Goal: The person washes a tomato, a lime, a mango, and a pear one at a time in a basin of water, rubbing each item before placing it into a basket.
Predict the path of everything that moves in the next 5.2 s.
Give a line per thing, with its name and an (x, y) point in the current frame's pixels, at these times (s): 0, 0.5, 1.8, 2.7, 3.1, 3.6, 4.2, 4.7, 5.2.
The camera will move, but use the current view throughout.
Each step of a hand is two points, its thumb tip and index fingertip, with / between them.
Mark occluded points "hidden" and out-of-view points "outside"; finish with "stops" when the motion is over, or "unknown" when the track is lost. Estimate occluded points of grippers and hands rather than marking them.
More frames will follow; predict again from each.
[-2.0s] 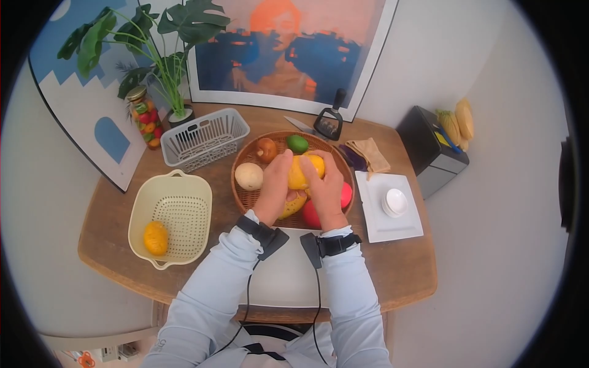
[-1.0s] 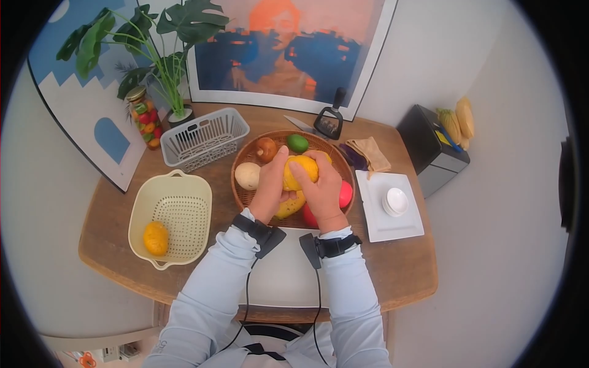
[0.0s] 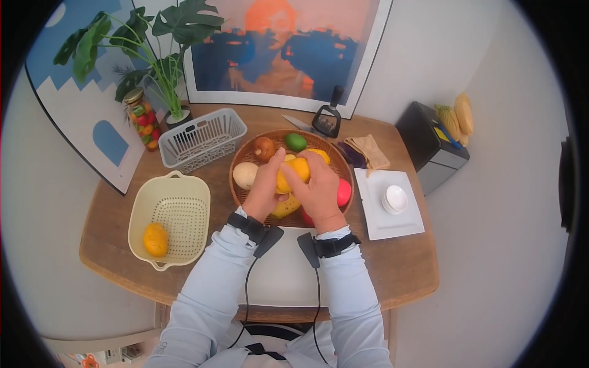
left hand: (282, 152)/(296, 164) (285, 154)/(295, 168) (283, 151)/(293, 167) (290, 152)/(299, 166) (304, 162)/(300, 165) (292, 156)/(298, 165) (298, 157)/(305, 165) stops
right hand: (289, 164)/(301, 156) (291, 163)/(302, 160) (288, 165)/(298, 157) (298, 160)/(303, 161) (307, 155)/(310, 166) (298, 159)/(307, 160) (313, 154)/(309, 162) (319, 153)/(312, 166) (308, 157)/(310, 161)

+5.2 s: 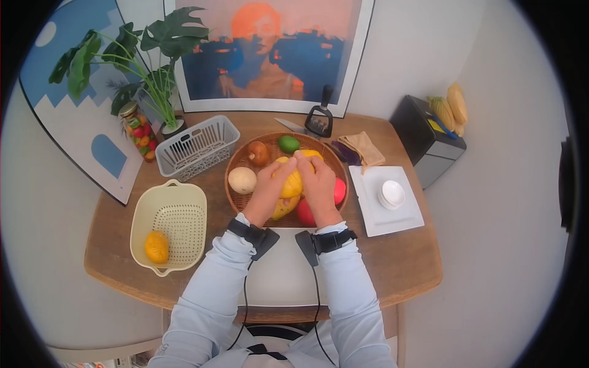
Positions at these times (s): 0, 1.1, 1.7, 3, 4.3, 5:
yellow mango: (289, 180) (293, 175) (289, 185) (267, 187) stops
yellow mango: (156, 247) (156, 247) (156, 247) (156, 247) (284, 250) (283, 277)
left hand: (288, 159)/(298, 168) (287, 164)/(296, 163) (301, 195)/(288, 173) (189, 202)/(183, 192) (291, 253)/(286, 239) (288, 276)/(285, 268)
right hand: (298, 157)/(301, 161) (315, 155)/(304, 168) (311, 158)/(305, 165) (296, 223)/(301, 218) (287, 275)/(289, 244) (290, 283)/(291, 265)

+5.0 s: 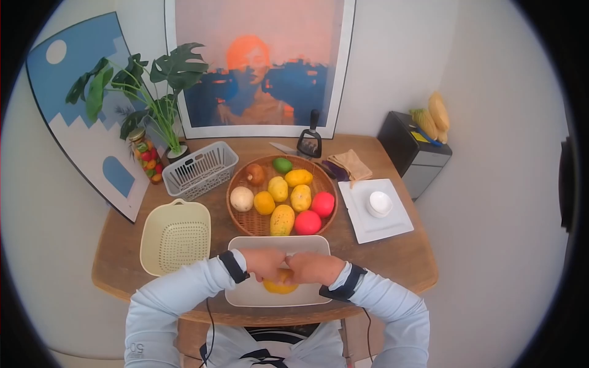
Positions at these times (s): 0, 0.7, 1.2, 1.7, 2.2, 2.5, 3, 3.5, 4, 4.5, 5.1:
yellow mango: (281, 282) (287, 266) (288, 269) (289, 274) (289, 278) (286, 274) (290, 271) (283, 275) (282, 286) (293, 202) (285, 189)
left hand: (285, 278)/(283, 272) (285, 278)/(283, 267) (286, 282)/(289, 266) (288, 287)/(290, 274) (292, 287)/(293, 275) (292, 286)/(293, 272) (287, 284)/(290, 262) (288, 288)/(291, 272) (287, 297)/(289, 285) (287, 186)/(295, 193) (275, 177)/(286, 187)
right hand: (287, 285)/(288, 270) (287, 279)/(287, 256) (289, 282)/(286, 257) (291, 285)/(287, 266) (293, 291)/(290, 275) (297, 289)/(290, 266) (290, 284)/(285, 260) (287, 283)/(285, 264) (290, 296)/(287, 283) (298, 191)/(304, 192) (282, 177)/(293, 172)

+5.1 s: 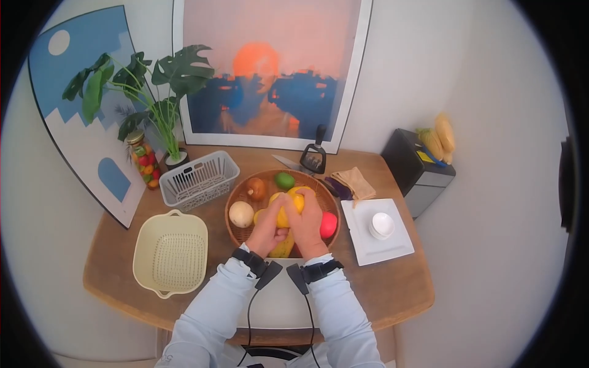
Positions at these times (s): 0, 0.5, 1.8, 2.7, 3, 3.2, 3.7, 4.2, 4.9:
yellow mango: (289, 210) (286, 215) (284, 207) (291, 226) (283, 224) (282, 218) (279, 212) (286, 221) (284, 216)
left hand: (279, 197)/(290, 207) (281, 200)/(287, 208) (274, 197)/(290, 193) (286, 200)/(302, 201) (279, 198)/(292, 200) (277, 195)/(293, 196) (272, 195)/(286, 196) (278, 200)/(288, 199) (276, 197)/(284, 195)
right hand: (287, 198)/(297, 192) (292, 199)/(294, 197) (281, 202)/(288, 195) (297, 199)/(298, 202) (289, 200)/(291, 197) (286, 202)/(289, 194) (277, 204)/(288, 195) (300, 198)/(297, 205) (287, 203)/(294, 199)

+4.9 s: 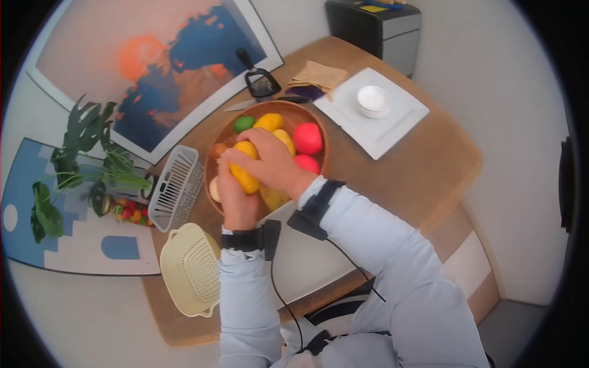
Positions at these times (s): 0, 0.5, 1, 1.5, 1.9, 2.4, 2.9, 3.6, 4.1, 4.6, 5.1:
yellow mango: (245, 167) (245, 168) (245, 159) (243, 159) (244, 156) (243, 158) (239, 157) (242, 159) (240, 157) (230, 159) (246, 159)
left hand: (224, 154)/(234, 144) (224, 156)/(239, 149) (220, 153)/(242, 144) (222, 153)/(241, 143) (220, 151)/(237, 145) (216, 154)/(234, 154) (217, 157)/(234, 154) (218, 155)/(235, 154) (219, 156)/(233, 152) (210, 157)/(220, 153) (223, 151)/(237, 144)
right hand: (230, 155)/(241, 142) (231, 165)/(243, 145) (244, 146)/(246, 133) (235, 155)/(249, 132) (240, 149)/(248, 133) (237, 147)/(244, 139) (230, 148)/(234, 142) (236, 144)/(239, 137) (232, 148)/(237, 142) (229, 153)/(237, 153) (240, 133)/(243, 139)

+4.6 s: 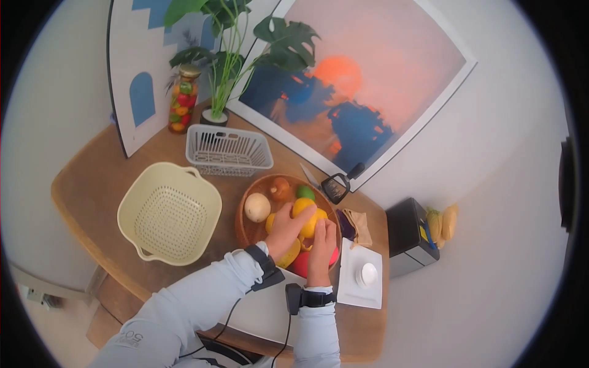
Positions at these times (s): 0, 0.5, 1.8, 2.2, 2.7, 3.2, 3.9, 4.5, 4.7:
yellow mango: (312, 222) (315, 232) (309, 233) (310, 234) (313, 230) (313, 225) (312, 228) (309, 224) (312, 230)
left hand: (312, 208)/(307, 208) (321, 218)/(322, 220) (318, 223)/(309, 222) (316, 221)/(311, 219) (319, 219)/(313, 216) (316, 216)/(309, 215) (316, 217)/(313, 219) (314, 213)/(313, 210) (325, 227)/(321, 218)
right hand: (320, 221)/(316, 223) (333, 221)/(322, 220) (321, 223)/(311, 228) (320, 223)/(311, 225) (327, 222)/(314, 224) (322, 222)/(319, 219) (328, 221)/(321, 219) (319, 221)/(314, 223) (325, 222)/(316, 223)

